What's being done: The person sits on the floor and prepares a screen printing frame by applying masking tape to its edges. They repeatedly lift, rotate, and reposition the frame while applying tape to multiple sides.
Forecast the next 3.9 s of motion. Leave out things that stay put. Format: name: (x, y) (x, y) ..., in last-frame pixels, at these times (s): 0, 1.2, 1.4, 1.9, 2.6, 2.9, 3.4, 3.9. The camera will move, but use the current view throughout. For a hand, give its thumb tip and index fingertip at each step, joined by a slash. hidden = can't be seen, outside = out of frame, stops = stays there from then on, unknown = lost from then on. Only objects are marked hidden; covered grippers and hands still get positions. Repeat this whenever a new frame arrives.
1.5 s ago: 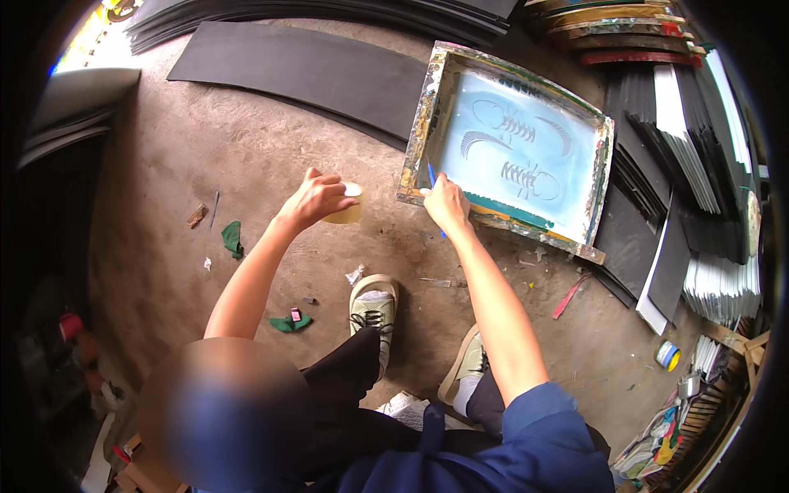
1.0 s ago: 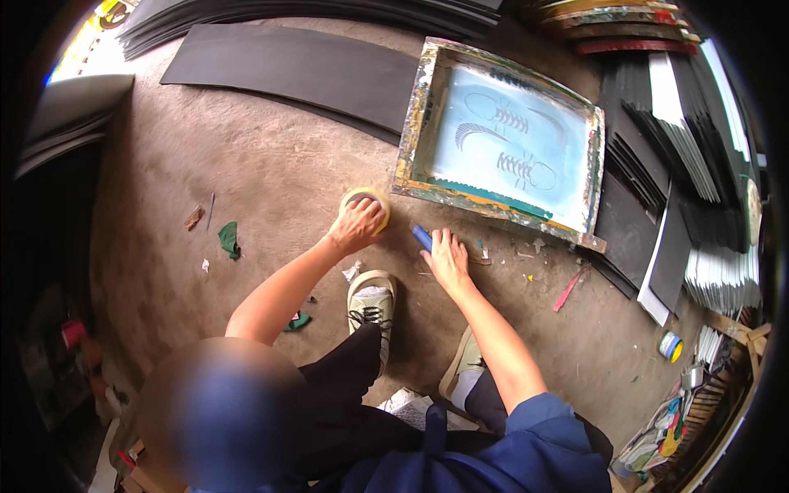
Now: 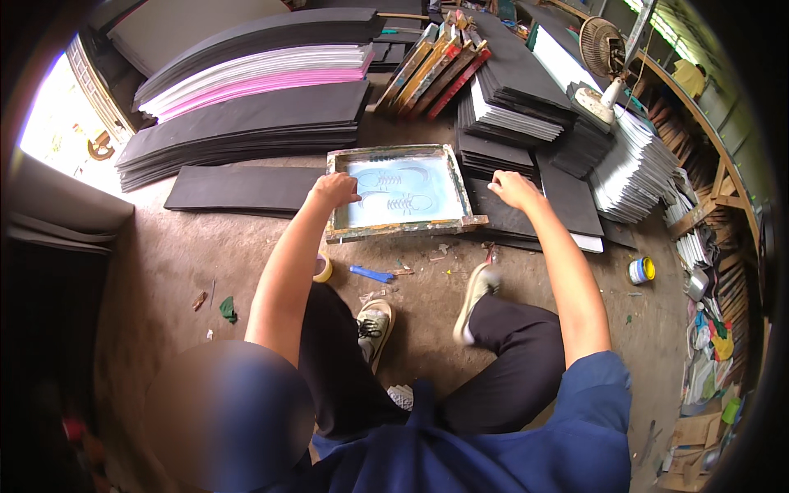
strip of clear tape: hidden hidden (404, 231) (412, 221) (401, 205) (404, 183) (461, 145) (462, 165)
left hand: (359, 202)/(350, 193) (450, 229)/(449, 224) (452, 221)/(449, 216) (440, 215)/(434, 194) (364, 220)/(358, 224) (361, 206)/(355, 205) (373, 174)/(377, 141) (365, 147)/(361, 131)
right hand: (489, 186)/(497, 184) (461, 230)/(459, 224) (453, 221)/(457, 221) (454, 197)/(458, 196) (432, 168)/(437, 164) (440, 143)/(446, 140) (547, 120)/(552, 121) (550, 166)/(552, 168)

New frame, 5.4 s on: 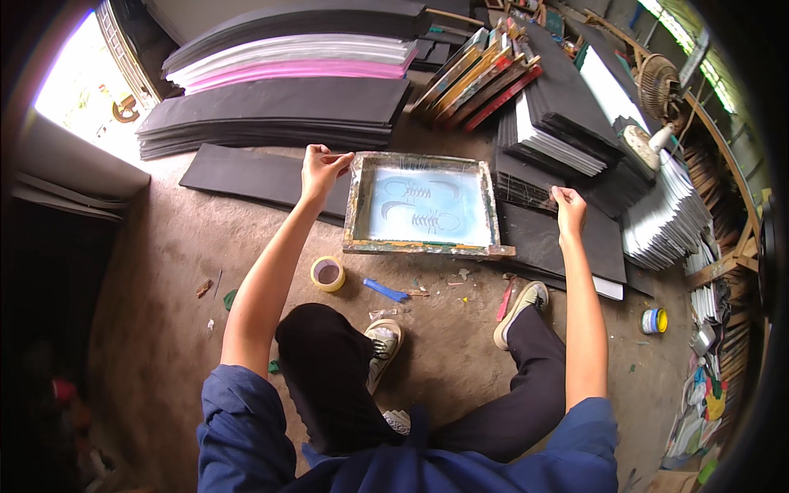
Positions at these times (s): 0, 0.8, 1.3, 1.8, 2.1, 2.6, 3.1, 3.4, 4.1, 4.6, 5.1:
strip of clear tape: (450, 177) (415, 212) (416, 245) (418, 246) (419, 248) (421, 249) (420, 250) (421, 250) (422, 252) (415, 247) (421, 252)
left hand: (350, 153)/(328, 152) (346, 200)/(333, 202) (349, 238)/(343, 229) (355, 237)/(352, 228) (353, 238)/(353, 232) (358, 239)/(357, 236) (358, 238)/(359, 238) (357, 240)/(358, 241) (353, 245)/(357, 235) (406, 255)/(403, 229) (358, 264)/(378, 236)
right hand: (554, 187)/(553, 191) (497, 209)/(499, 212) (487, 249)/(487, 248) (491, 246)/(491, 244) (491, 244)/(489, 247) (492, 246)/(490, 247) (491, 246)/(488, 248) (491, 247)/(487, 248) (489, 253)/(487, 244) (417, 259)/(417, 248) (476, 267)/(473, 255)

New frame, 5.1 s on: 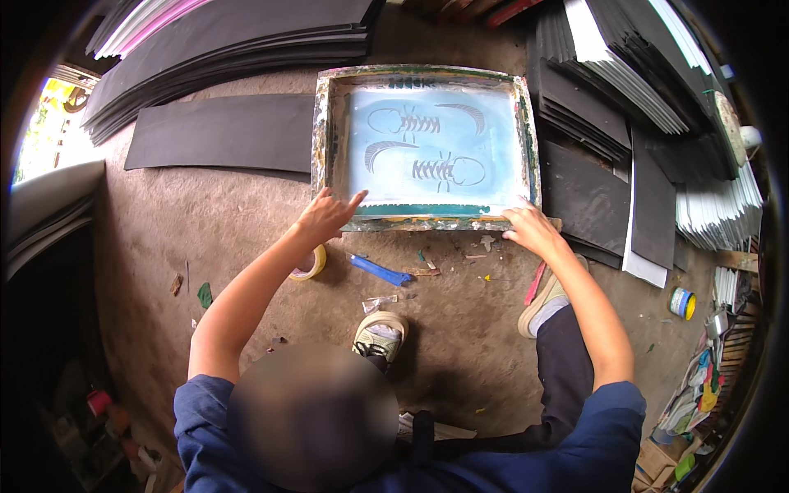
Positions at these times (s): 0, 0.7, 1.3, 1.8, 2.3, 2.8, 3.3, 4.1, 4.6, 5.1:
left hand: (342, 230)/(366, 190) (328, 229)/(316, 196) (327, 221)/(326, 213) (325, 229)/(326, 225) (323, 237)/(331, 228) (305, 254)/(320, 238) (401, 248)/(398, 212) (342, 220)/(304, 213) (333, 220)/(316, 213) (329, 221)/(315, 213)
right hand: (507, 234)/(504, 215) (520, 234)/(522, 210) (527, 222)/(526, 214) (524, 221)/(523, 218) (524, 227)/(518, 221) (534, 247)/(521, 226) (424, 240)/(416, 212) (455, 243)/(472, 212) (342, 242)/(339, 214) (345, 220)/(345, 216)

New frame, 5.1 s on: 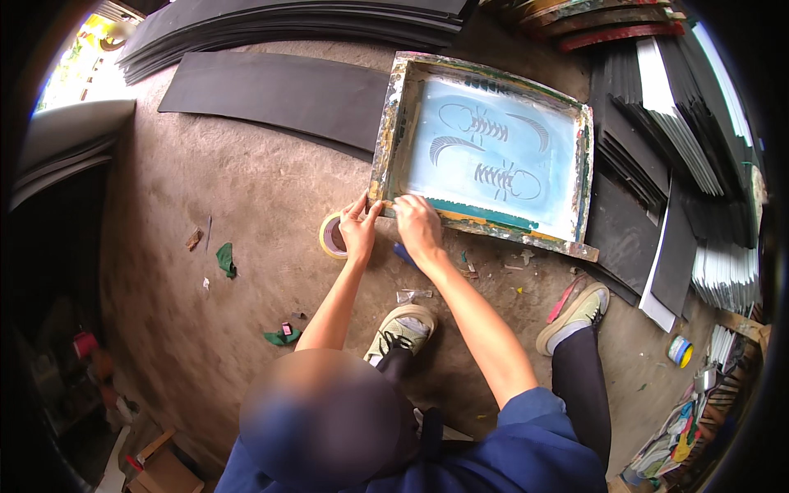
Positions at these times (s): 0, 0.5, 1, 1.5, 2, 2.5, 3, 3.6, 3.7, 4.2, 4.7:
small tan stick-like scrap: (464, 273) (464, 273) (464, 273) (464, 273) (464, 273) hidden hidden (459, 245) (458, 245) (449, 243) (454, 264)
left hand: (378, 204)/(364, 193) (382, 208)/(370, 184) (474, 219)/(474, 215) (549, 245)/(548, 234) (551, 244)/(550, 233) (486, 272)/(492, 225) (430, 236)/(424, 195) (410, 225)/(414, 198) (410, 224)/(414, 198) (406, 219)/(415, 195) (394, 208)/(403, 198)
right hand: (399, 206)/(398, 202) (433, 237)/(440, 207) (571, 241)/(582, 226) (570, 236)/(582, 225) (571, 237)/(583, 225) (575, 235)/(588, 223) (479, 239)/(496, 214) (465, 253)/(468, 253) (463, 254)/(467, 254) (457, 257)/(460, 258) (472, 274)/(471, 272)

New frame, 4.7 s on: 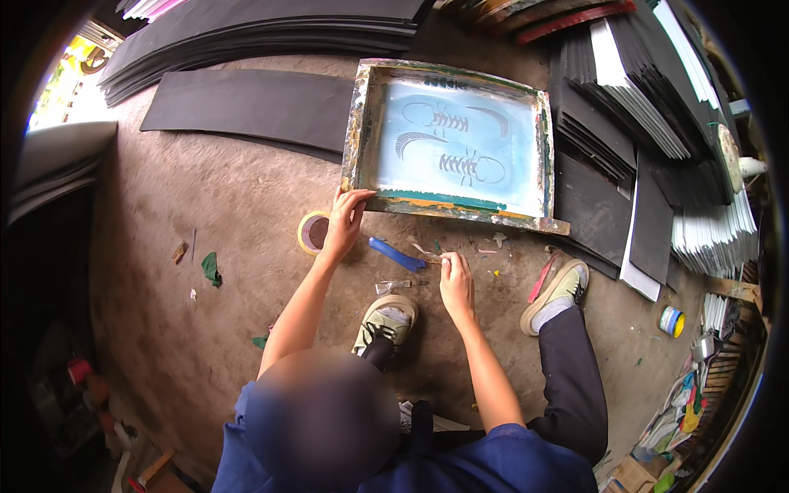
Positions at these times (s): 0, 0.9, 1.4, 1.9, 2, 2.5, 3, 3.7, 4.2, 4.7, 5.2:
wooden screen printing frame with blue mesh: (451, 143) (451, 143) (451, 143) (452, 144) (452, 142) (483, 141) (511, 186) (502, 183) (449, 164) (399, 156) (489, 123)
left hand: (366, 203)/(373, 193) (421, 216)/(408, 188) (385, 233)/(378, 195) (389, 208)/(400, 193) (389, 204)/(399, 187) (368, 207)/(382, 169) (368, 159)/(374, 103) (503, 159)/(439, 162) (465, 201)/(357, 131) (258, 225)/(239, 141) (373, 176)/(325, 112)
right hand: (446, 260)/(445, 259) (445, 210)/(460, 189) (478, 234)/(483, 208) (526, 226)/(525, 213) (530, 225)/(530, 209) (586, 242)/(601, 200) (662, 290)/(697, 235) (580, 313)/(630, 286) (554, 314)/(555, 286) (514, 223)/(520, 216) (633, 232)/(644, 227)

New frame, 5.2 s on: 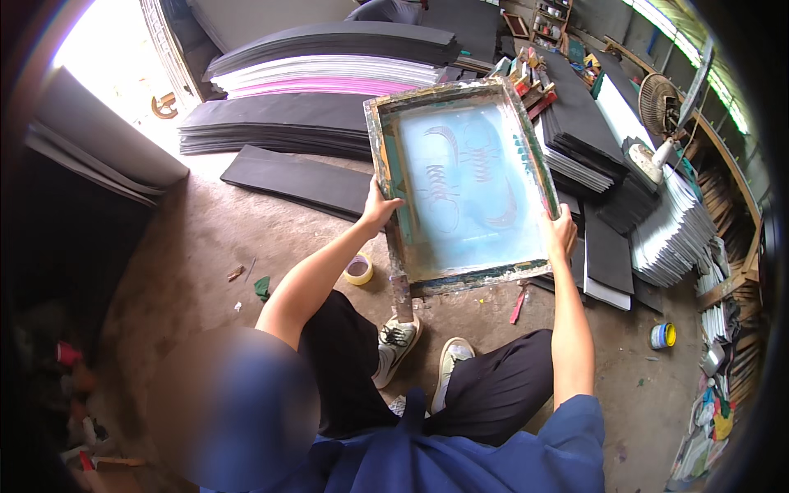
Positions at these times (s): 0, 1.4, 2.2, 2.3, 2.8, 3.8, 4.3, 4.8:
wooden screen printing frame with blue mesh: (464, 189) (456, 220) stops
roll of yellowish tape: (357, 270) (357, 270) (357, 270) (357, 270) (359, 271) (501, 209) (479, 221) (464, 237)
left hand: (405, 199)/(385, 171) (409, 216)/(403, 192) (355, 220)/(351, 214) (352, 244)/(348, 236) (369, 286)/(369, 278) (469, 203)/(496, 181) (465, 210)/(480, 201) (462, 212)/(464, 205)
right hand: (545, 212)/(557, 212) (498, 255)/(509, 252) (489, 244)/(498, 228) (472, 238)/(476, 224) (413, 256)/(405, 247) (506, 215)/(522, 196) (489, 228)/(499, 204) (473, 245)/(477, 221)

